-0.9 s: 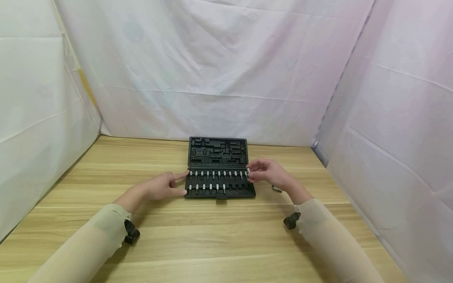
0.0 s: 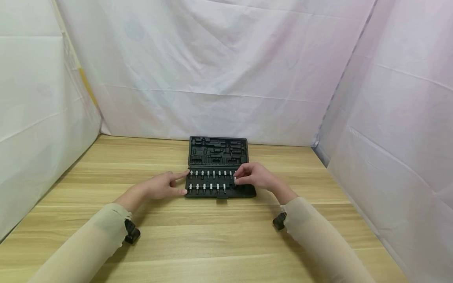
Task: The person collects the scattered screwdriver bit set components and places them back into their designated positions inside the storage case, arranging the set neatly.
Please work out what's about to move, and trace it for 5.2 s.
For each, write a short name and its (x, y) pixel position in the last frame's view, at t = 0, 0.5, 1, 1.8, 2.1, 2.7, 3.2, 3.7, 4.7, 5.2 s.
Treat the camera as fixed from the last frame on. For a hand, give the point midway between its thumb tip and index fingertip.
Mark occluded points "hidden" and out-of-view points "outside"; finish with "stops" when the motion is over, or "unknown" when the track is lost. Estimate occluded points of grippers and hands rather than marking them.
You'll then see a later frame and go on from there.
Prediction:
silver socket bit: (272, 181) (272, 181) (272, 181) (272, 181) (272, 181) (272, 181) (272, 181) (272, 181) (267, 172) (258, 170)
right hand: (235, 181) (232, 185) (231, 187) (229, 185) (229, 185) (229, 185) (246, 176) (270, 176) (268, 175) (259, 171)

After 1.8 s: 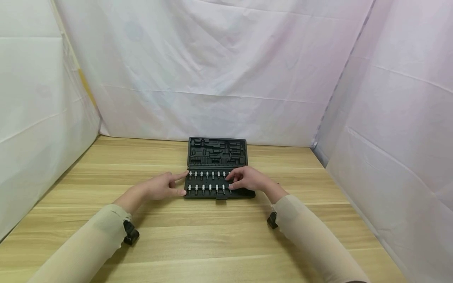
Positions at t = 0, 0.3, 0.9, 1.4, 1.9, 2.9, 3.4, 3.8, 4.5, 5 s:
silver socket bit: (270, 182) (270, 182) (270, 182) (270, 182) (270, 182) (266, 173) (257, 170) (252, 173) (242, 181) (237, 186)
right hand: (228, 185) (228, 186) (229, 185) (245, 177) (269, 176) (268, 176) (258, 171) (254, 172) (242, 181) (237, 186)

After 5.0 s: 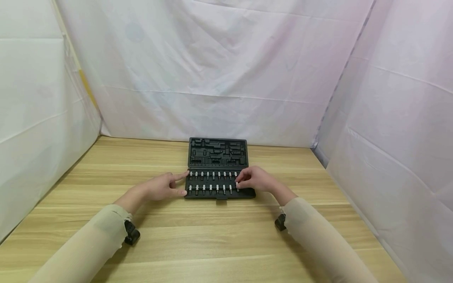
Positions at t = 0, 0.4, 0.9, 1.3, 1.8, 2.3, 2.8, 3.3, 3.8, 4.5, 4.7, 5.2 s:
silver socket bit: (275, 185) (275, 185) (275, 185) (275, 185) (275, 185) (275, 185) (275, 185) (275, 185) (275, 185) (275, 186) (274, 186) (274, 175)
right hand: (237, 186) (237, 188) (236, 185) (235, 185) (235, 186) (235, 186) (235, 186) (245, 177) (268, 175) (276, 186) (276, 187) (276, 177)

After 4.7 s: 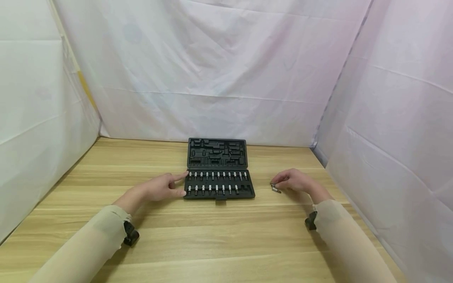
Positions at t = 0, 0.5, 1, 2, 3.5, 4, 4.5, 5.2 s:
silver socket bit: (273, 186) (274, 175) (264, 171) (250, 177) (243, 188) stops
right hand: (275, 186) (275, 177) (265, 173) (252, 177) (243, 188) (240, 185) stops

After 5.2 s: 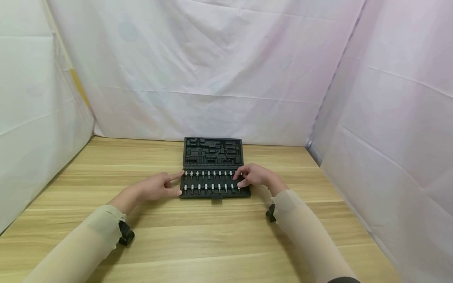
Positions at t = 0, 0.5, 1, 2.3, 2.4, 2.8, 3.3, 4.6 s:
silver socket bit: hidden hidden hidden (271, 188) (271, 188) (270, 187) (265, 178) (253, 178)
right hand: (236, 184) (236, 184) (236, 183) (271, 188) (272, 189) (271, 189) (265, 179) (254, 177)

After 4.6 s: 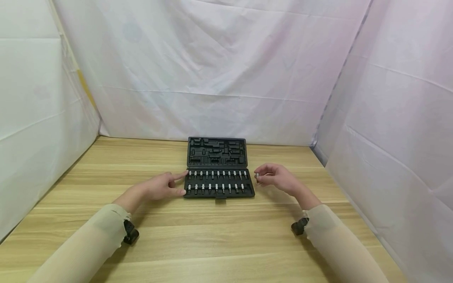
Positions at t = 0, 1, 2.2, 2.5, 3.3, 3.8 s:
silver socket bit: (256, 178) (249, 186) stops
right hand: (258, 177) (249, 185) (248, 184) (248, 184) (251, 149) (247, 146)

